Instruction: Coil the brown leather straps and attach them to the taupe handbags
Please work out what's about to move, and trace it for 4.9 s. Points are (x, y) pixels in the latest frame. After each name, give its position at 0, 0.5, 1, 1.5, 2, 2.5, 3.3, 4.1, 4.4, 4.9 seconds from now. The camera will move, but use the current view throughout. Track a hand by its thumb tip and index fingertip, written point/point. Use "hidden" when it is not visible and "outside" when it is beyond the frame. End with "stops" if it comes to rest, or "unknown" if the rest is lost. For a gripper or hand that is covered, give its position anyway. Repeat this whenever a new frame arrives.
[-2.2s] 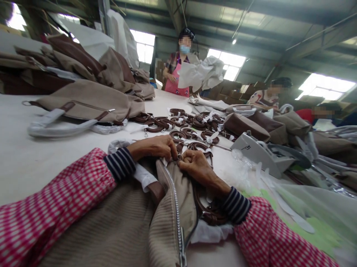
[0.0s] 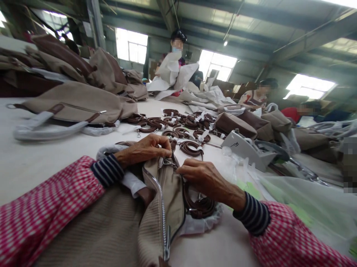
taupe handbag with wrapped handles: (127, 219) (129, 210) (131, 210) (136, 205) (135, 205) (134, 207) (132, 211) (126, 215) (123, 218) (119, 216)
coiled brown leather strap: (199, 202) (199, 202) (199, 202) (199, 202) (199, 202) (199, 202) (199, 202) (202, 200) (199, 199) (213, 210)
left hand: (175, 154)/(170, 155) (173, 150)/(176, 147) (172, 152)/(173, 154) (171, 154)/(171, 158) (170, 156)/(169, 160) (172, 152)/(170, 157) (173, 150)/(169, 154) unknown
right hand: (188, 175)/(179, 178) (173, 149)/(173, 150) (175, 148)/(174, 150) (171, 152)/(169, 155) (170, 155)/(168, 158) (171, 151)/(173, 154) (170, 148)/(172, 152) (206, 205)/(198, 191) (205, 229)/(194, 203) (215, 213)/(212, 197)

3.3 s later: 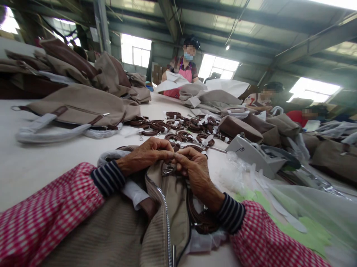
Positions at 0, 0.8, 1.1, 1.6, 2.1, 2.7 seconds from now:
taupe handbag with wrapped handles: (134, 222) (124, 215) (120, 212) (119, 212) (121, 213) (118, 220)
coiled brown leather strap: (202, 215) (209, 211) (205, 209) (222, 225) (206, 213) (192, 191)
right hand: (175, 153)/(176, 157) (214, 217)/(205, 201) (213, 245)/(200, 213) (225, 228)/(220, 209) (209, 199)/(200, 193) (186, 175)/(176, 173)

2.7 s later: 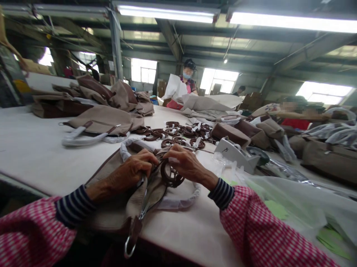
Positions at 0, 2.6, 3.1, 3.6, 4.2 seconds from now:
taupe handbag with wrapped handles: (126, 193) (134, 168) (124, 140) (117, 121) (117, 121)
taupe handbag with wrapped handles: (103, 121) (103, 121) (103, 121) (93, 129) (87, 142)
right hand: (171, 164)/(164, 162) (159, 178)/(168, 184) unknown

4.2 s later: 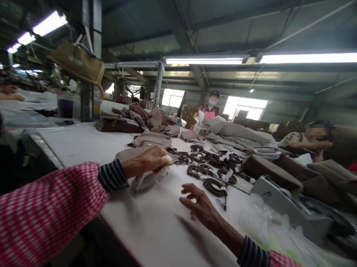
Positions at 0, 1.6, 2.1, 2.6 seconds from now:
taupe handbag with wrapped handles: (137, 163) (177, 219) (178, 211) (179, 226)
left hand: (172, 164)/(164, 167) (172, 173)/(174, 175) unknown
right hand: (182, 198)/(181, 191) (204, 252)/(199, 243) (198, 245)/(190, 219) (215, 242)/(213, 253)

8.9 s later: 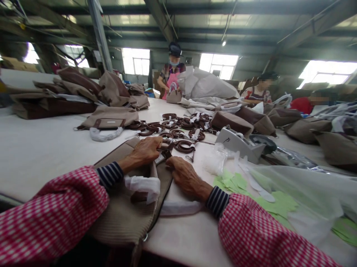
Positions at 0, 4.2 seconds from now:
taupe handbag with wrapped handles: (129, 194) (137, 181)
left hand: (155, 151)/(158, 148) (160, 161)/(158, 171)
right hand: (175, 172)/(165, 164) (166, 171)/(166, 170)

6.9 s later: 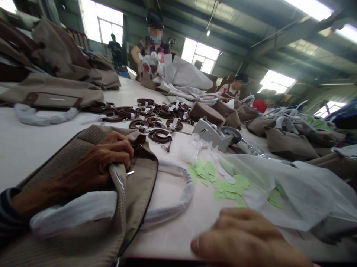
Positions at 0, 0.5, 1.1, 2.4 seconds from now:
taupe handbag with wrapped handles: (89, 199) (98, 188) (86, 196) (95, 194)
light green paper tag: hidden (200, 173) (203, 172) (140, 160)
right hand: (220, 253)/(203, 244) (201, 185)/(201, 186) (206, 173)/(207, 177) (146, 158)/(148, 161)

